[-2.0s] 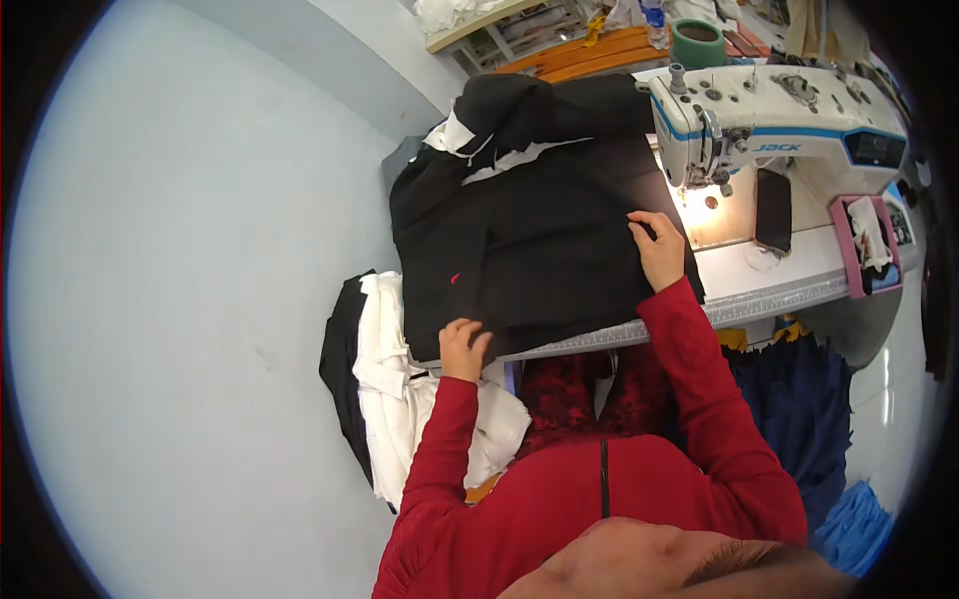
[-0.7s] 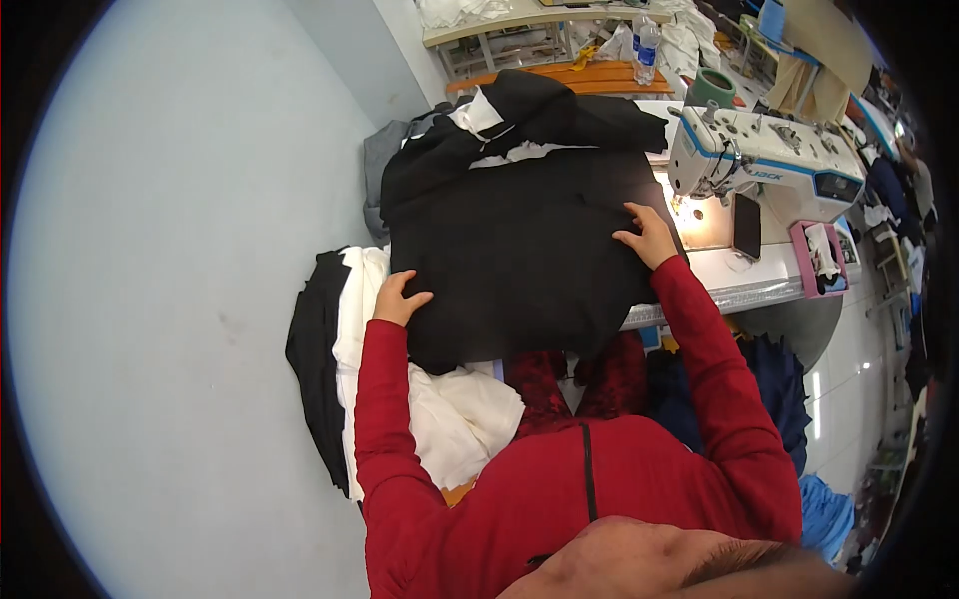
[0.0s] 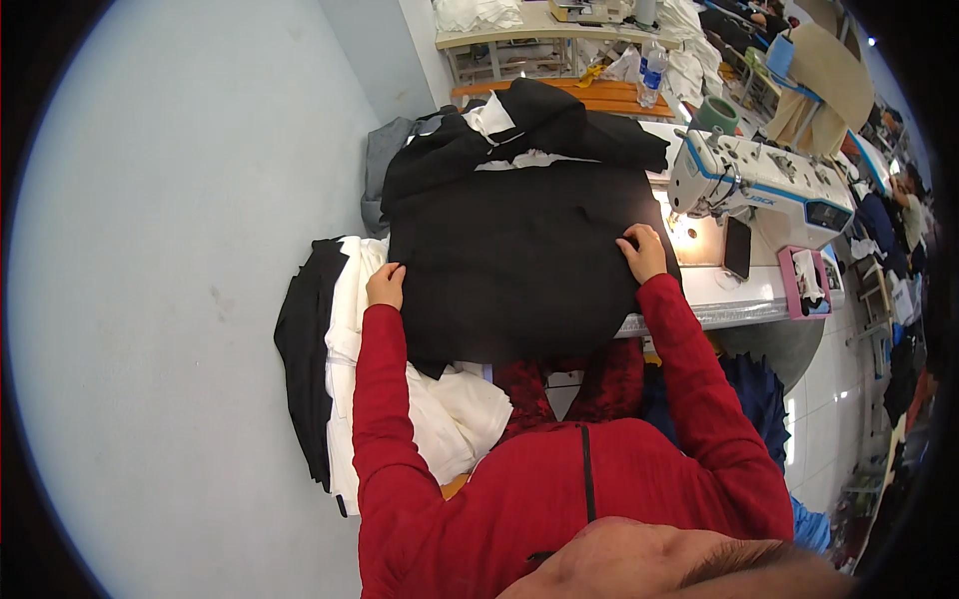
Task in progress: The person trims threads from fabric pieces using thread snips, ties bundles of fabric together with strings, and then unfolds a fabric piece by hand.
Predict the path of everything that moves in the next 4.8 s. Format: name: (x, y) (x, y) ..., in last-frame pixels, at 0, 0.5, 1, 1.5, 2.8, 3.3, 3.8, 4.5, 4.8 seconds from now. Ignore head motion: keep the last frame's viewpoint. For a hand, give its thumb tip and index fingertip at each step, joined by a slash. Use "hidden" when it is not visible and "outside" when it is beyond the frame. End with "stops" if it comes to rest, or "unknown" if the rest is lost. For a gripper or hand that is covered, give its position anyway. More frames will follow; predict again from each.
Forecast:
black fabric panel: (517, 265) (513, 262) (499, 185) (530, 230) (530, 259) stops
left hand: (402, 268)/(397, 264) (400, 267)/(397, 262) (335, 157)/(334, 155) (364, 269)/(368, 261) (387, 334)/(399, 327) (390, 330)/(396, 330) (394, 332)/(398, 332) (407, 327)/(403, 318) (406, 326)/(402, 318)
right hand: (620, 241)/(625, 232) (620, 218)/(623, 218) (659, 81)/(652, 85) (699, 256)/(688, 261) (666, 320)/(671, 305) (658, 322)/(663, 307) (657, 320)/(662, 309) (630, 452)/(567, 466) (672, 444)/(609, 458)

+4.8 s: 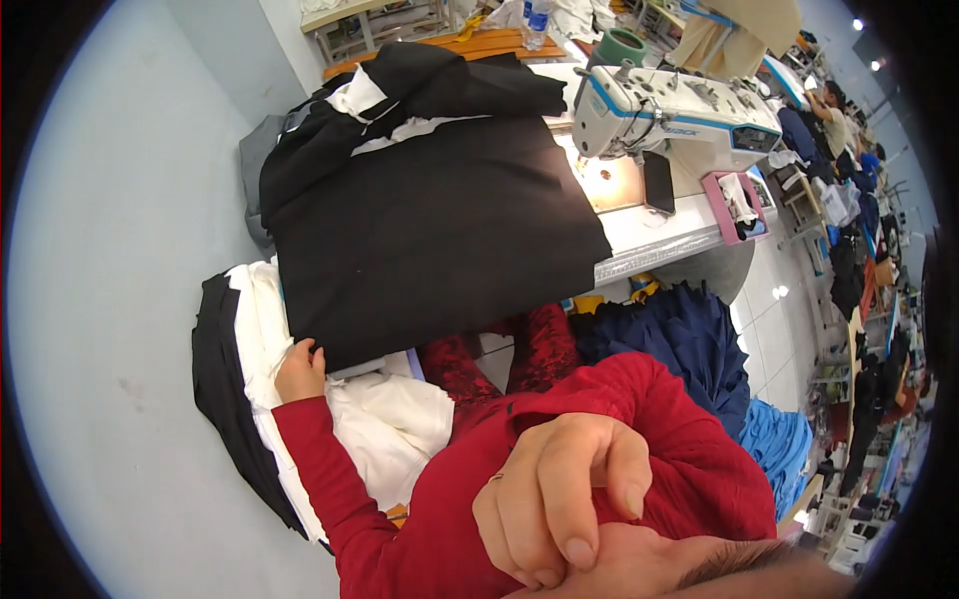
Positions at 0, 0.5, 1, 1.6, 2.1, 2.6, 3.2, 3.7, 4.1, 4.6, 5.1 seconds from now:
white cloth label scrap: (736, 199) (736, 199) (736, 199) (736, 199) (733, 185) (753, 185) (764, 196) (756, 205) stops
left hand: (318, 351)/(311, 343) (317, 353)/(309, 341) (320, 355)/(311, 344) (316, 341)/(309, 338) (313, 336)/(307, 340) (311, 336)/(305, 339) (312, 336)/(306, 337) (304, 346)/(302, 338) (264, 279)/(260, 275) (298, 232)/(293, 223) (299, 238)/(294, 233)
right hand: (651, 500)/(579, 561) (673, 473)/(584, 545) (514, 442)/(491, 436) (703, 313)/(703, 311) (732, 189)/(737, 195) (768, 191)/(762, 179) (781, 208)/(776, 193) (782, 254)/(795, 249) (643, 274)/(643, 255) (573, 279)/(568, 256) unknown

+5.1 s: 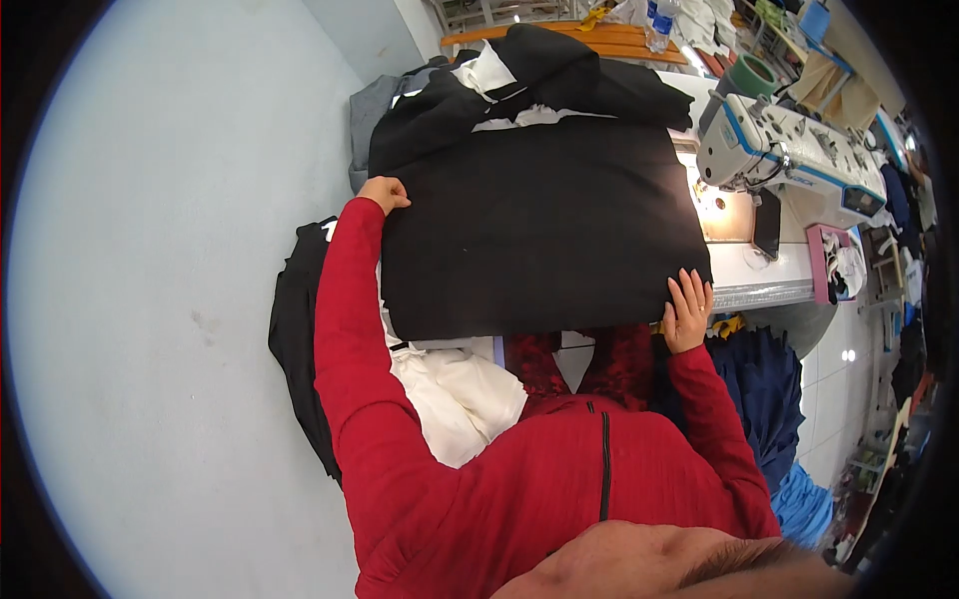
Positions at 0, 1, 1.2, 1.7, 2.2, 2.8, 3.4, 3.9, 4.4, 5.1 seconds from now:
black fabric panel: (539, 228) (559, 230) stops
navy fabric bundle: (742, 397) (742, 397) (742, 397) (742, 397) (741, 442) (795, 481) (808, 546) (786, 531) (787, 535) (779, 403)
black fabric bundle with white ties: hidden hidden hidden hidden hidden (687, 432) (687, 432) (694, 430) (725, 441) (773, 487)
left hand: (406, 204)/(402, 198) (405, 210)/(398, 193) (424, 246)/(418, 227) (415, 277)/(406, 264) (434, 285)/(430, 274) (572, 356)/(581, 348) (668, 431)/(694, 411) (675, 417)/(695, 416) (705, 460)/(721, 463) (777, 453)/(795, 438)

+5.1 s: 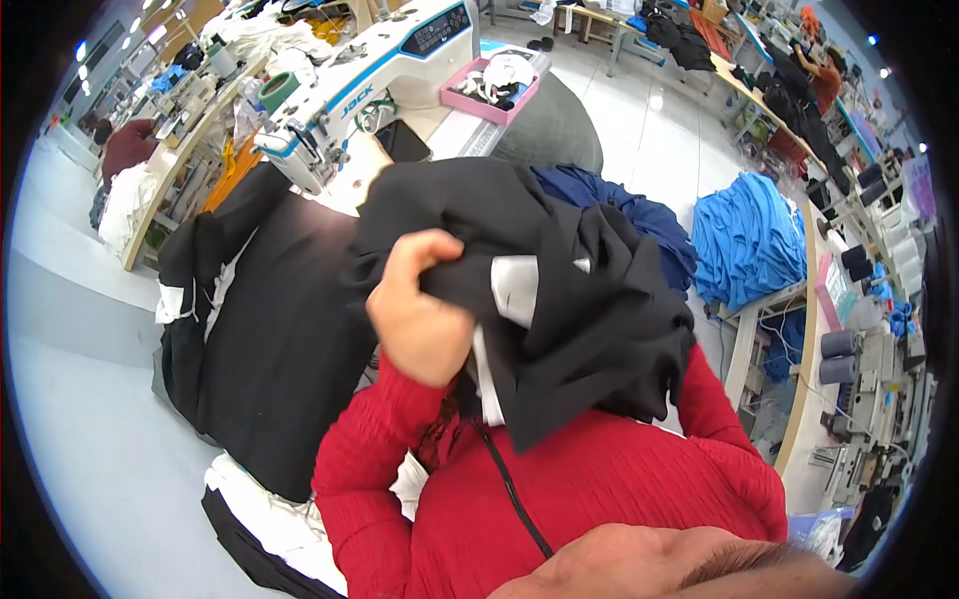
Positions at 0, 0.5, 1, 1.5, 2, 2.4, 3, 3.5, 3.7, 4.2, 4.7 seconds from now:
black fabric bundle with white ties: (524, 292) (575, 316) (547, 294) (543, 296) (542, 295) (546, 300) (527, 307) (539, 301) (531, 303) (533, 311) (539, 312)
left hand: (466, 277)/(452, 250) (527, 300)/(517, 282) (532, 302)/(531, 279) (540, 313)/(546, 299) (522, 352)/(527, 347) (513, 350)/(517, 337) (502, 364)/(501, 346) (530, 339)/(524, 274) (512, 353)/(514, 324) (503, 367)/(493, 360) (495, 333)/(483, 309)
right hand: (633, 309)/(636, 295) (701, 305)/(706, 292) (579, 340)/(570, 303) (596, 348)/(569, 347) (564, 330)/(554, 317) (605, 353)/(605, 300) (621, 314)/(603, 284) (601, 335)/(589, 300) (582, 302)/(567, 260) (588, 309)/(589, 282) (601, 318)/(597, 291)

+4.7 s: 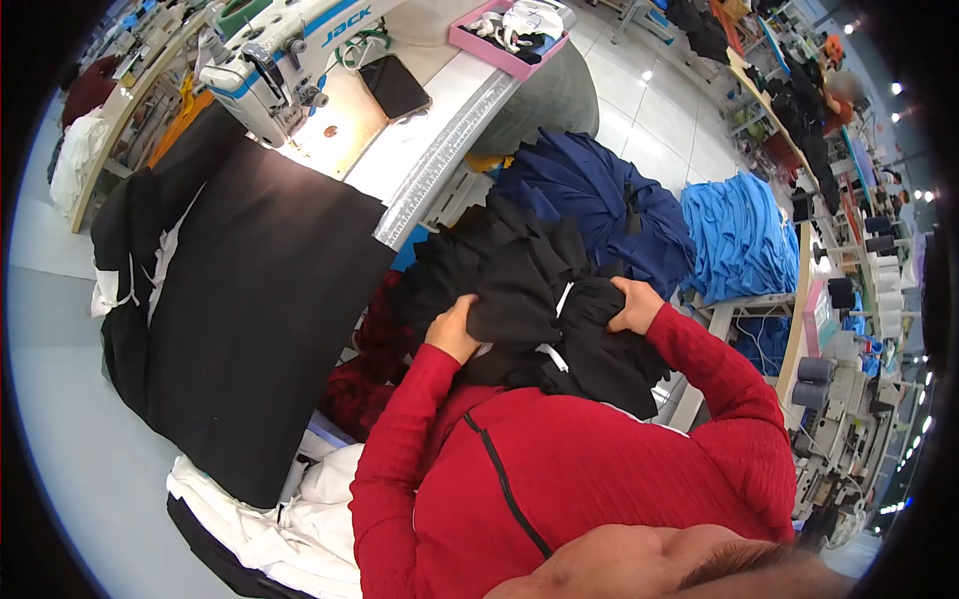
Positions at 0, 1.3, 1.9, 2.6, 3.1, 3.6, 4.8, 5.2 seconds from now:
black fabric bundle with white ties: (539, 307) (532, 297) (531, 291) (509, 290) (512, 291) (521, 289) stops
left hand: (488, 329)/(475, 299) (496, 337)/(482, 297) (471, 299)/(448, 278) (555, 361)/(550, 355) (518, 339)/(516, 319) (492, 283)/(501, 296) (505, 280)/(503, 278) (492, 286)/(490, 287)
right hand: (611, 326)/(608, 293) (565, 340)/(570, 271) (583, 340)/(579, 275) (543, 301)/(534, 289) (581, 250)/(573, 253) (529, 306)/(535, 275) (543, 263)/(537, 280) (530, 288)/(530, 283)

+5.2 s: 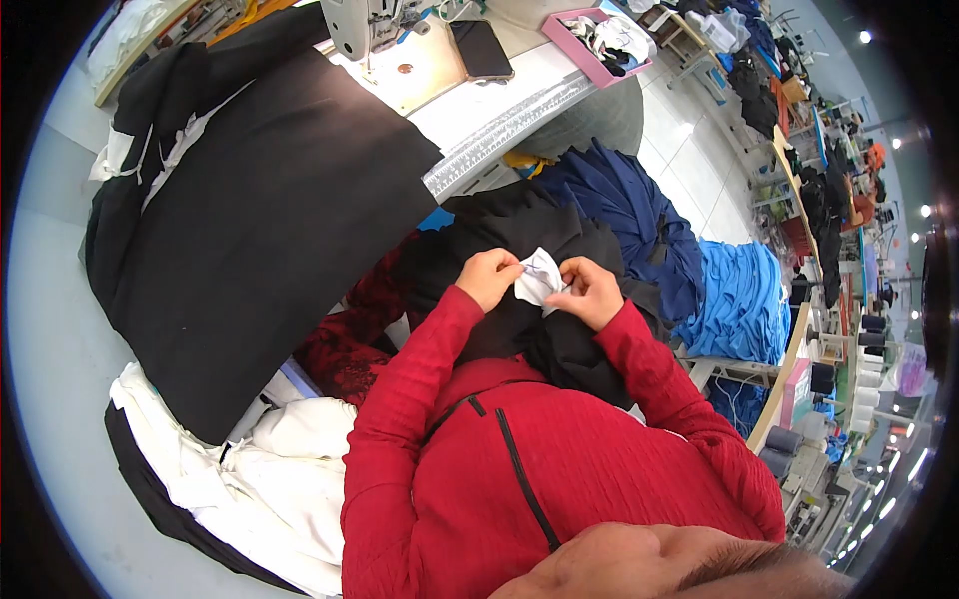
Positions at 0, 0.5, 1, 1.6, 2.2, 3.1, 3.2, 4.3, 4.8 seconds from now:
black fabric bundle with white ties: (536, 288) (535, 287) (538, 280) (527, 274) (501, 275) stops
left hand: (522, 269)/(517, 270) (508, 293)/(508, 298) (503, 285)/(493, 274) (367, 242)/(362, 237) (166, 399)/(165, 398) (175, 380)/(144, 372) (193, 375)/(159, 363) (198, 376)/(168, 357) (182, 368)/(163, 358)
right hand: (560, 280)/(561, 276) (558, 284)/(555, 279) (556, 347)/(557, 340) (560, 331)/(558, 323) (477, 232)/(467, 215) (367, 206)/(347, 160) (368, 202)/(353, 153) (420, 176)/(421, 144) (774, 511)/(822, 512)

